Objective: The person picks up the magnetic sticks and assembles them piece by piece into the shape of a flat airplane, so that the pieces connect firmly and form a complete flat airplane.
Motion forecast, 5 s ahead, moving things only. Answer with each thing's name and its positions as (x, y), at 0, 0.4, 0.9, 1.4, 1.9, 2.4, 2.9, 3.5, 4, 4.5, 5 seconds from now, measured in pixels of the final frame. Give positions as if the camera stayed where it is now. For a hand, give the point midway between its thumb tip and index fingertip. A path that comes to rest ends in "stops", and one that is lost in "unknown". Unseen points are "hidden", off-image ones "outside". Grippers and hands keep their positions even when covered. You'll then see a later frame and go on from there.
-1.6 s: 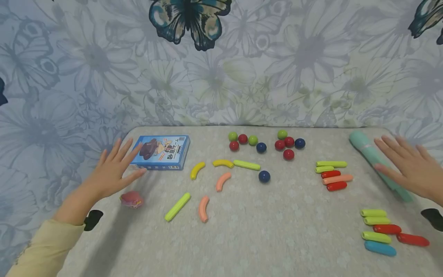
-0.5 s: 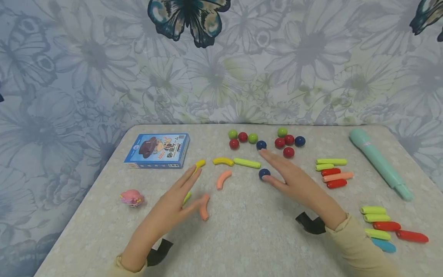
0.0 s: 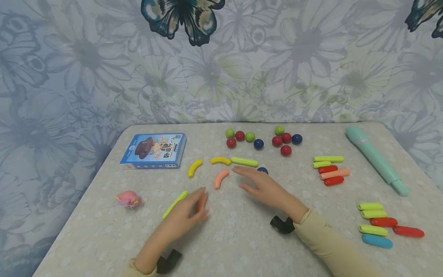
curved pink magnetic stick: (202, 205) (202, 206) (207, 202) (209, 203) (213, 208) (214, 211) (216, 218) (220, 224) stops
curved pink magnetic stick: (220, 178) (219, 180) (221, 181) (232, 189) (239, 196) (232, 195) (227, 196) (217, 199) stops
left hand: (201, 199) (203, 202) (201, 201) (206, 203) (211, 205) stops
right hand: (231, 178) (217, 181) (220, 179) (231, 187) (235, 197) (229, 196) (222, 195) (213, 194) (228, 161) (241, 158) (270, 155)

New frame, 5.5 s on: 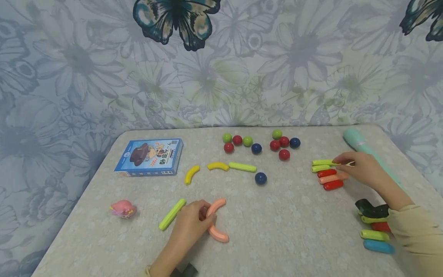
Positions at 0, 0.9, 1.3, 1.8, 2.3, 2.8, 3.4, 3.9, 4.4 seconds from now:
short lime green magnetic stick: (320, 168) (318, 170) (317, 171) (286, 185) (246, 202) (240, 202) (247, 197) (241, 202) (238, 202)
right hand: (326, 166) (314, 169) (311, 170) (280, 186) (240, 203) (233, 203) (242, 197) (236, 204) (233, 204)

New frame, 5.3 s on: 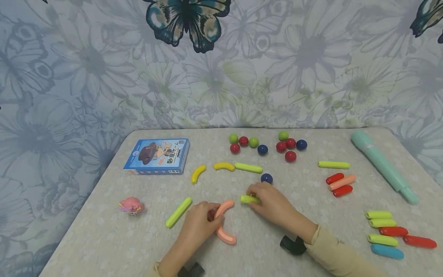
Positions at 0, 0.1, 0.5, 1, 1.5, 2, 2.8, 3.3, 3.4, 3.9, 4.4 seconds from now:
short red magnetic stick: (343, 191) (343, 191) (343, 191) (343, 191) (343, 191) (343, 191) (347, 194) (313, 198) (298, 204) (256, 230) (254, 232)
left hand: (217, 211) (217, 211) (217, 210) (216, 210) (216, 209) (224, 217) (226, 239) (229, 237) stops
right hand: (243, 200) (243, 198) (238, 199) (235, 202) (234, 200) (311, 173) (337, 197) (303, 202) (288, 208) (247, 232) (243, 235)

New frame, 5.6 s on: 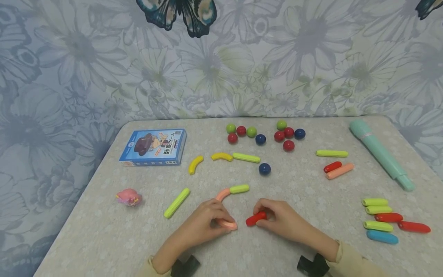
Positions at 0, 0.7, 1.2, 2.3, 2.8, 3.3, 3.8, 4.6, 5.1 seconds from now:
short red magnetic stick: (256, 219) (247, 224) (244, 225) (244, 225) (244, 226) (245, 226) (245, 226) (242, 229) (242, 230)
dark blue magnetic ball: (264, 168) (264, 168) (264, 168) (264, 169) (263, 179) (257, 185) (256, 187) (255, 191) (254, 191)
left hand: (228, 227) (228, 227) (229, 227) (231, 214) (234, 191) (235, 191) stops
right hand: (249, 219) (242, 226) (240, 225) (259, 169) (257, 180) (252, 186) (251, 187) (251, 178) (243, 156)

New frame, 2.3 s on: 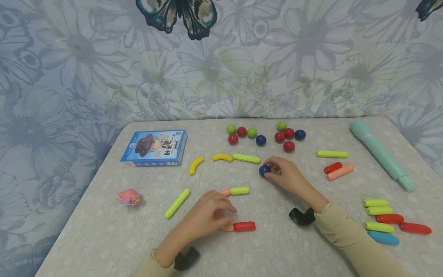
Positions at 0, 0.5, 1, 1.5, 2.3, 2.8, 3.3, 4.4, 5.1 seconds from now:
dark blue magnetic ball: (264, 170) (263, 180) (257, 186) (256, 188) (255, 192) stops
long lime green magnetic stick: (246, 158) (246, 158) (246, 158) (246, 158) (246, 158) (246, 158) (253, 164) (255, 171) (258, 168)
left hand: (231, 215) (235, 192) (235, 192) stops
right hand: (259, 170) (258, 181) (253, 187) (251, 188) (251, 178) (243, 157) (248, 164) (247, 165) (250, 162)

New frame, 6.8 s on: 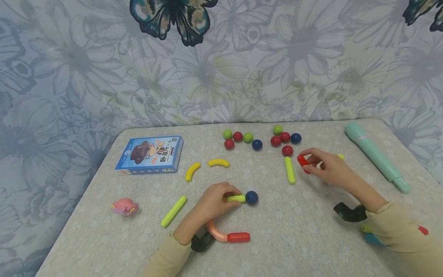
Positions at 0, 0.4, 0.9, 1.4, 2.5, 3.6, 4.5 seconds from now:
long lime green magnetic stick: (290, 170) (290, 170) (290, 170) (290, 170) (290, 170) (290, 170) (302, 176)
short red magnetic stick: (304, 163) (259, 176) (250, 182) stops
left hand: (235, 200) (235, 201) (235, 200) (235, 200) (247, 180) stops
right hand: (296, 164) (252, 172) (242, 177) (252, 174) (316, 151) (283, 150) (274, 153)

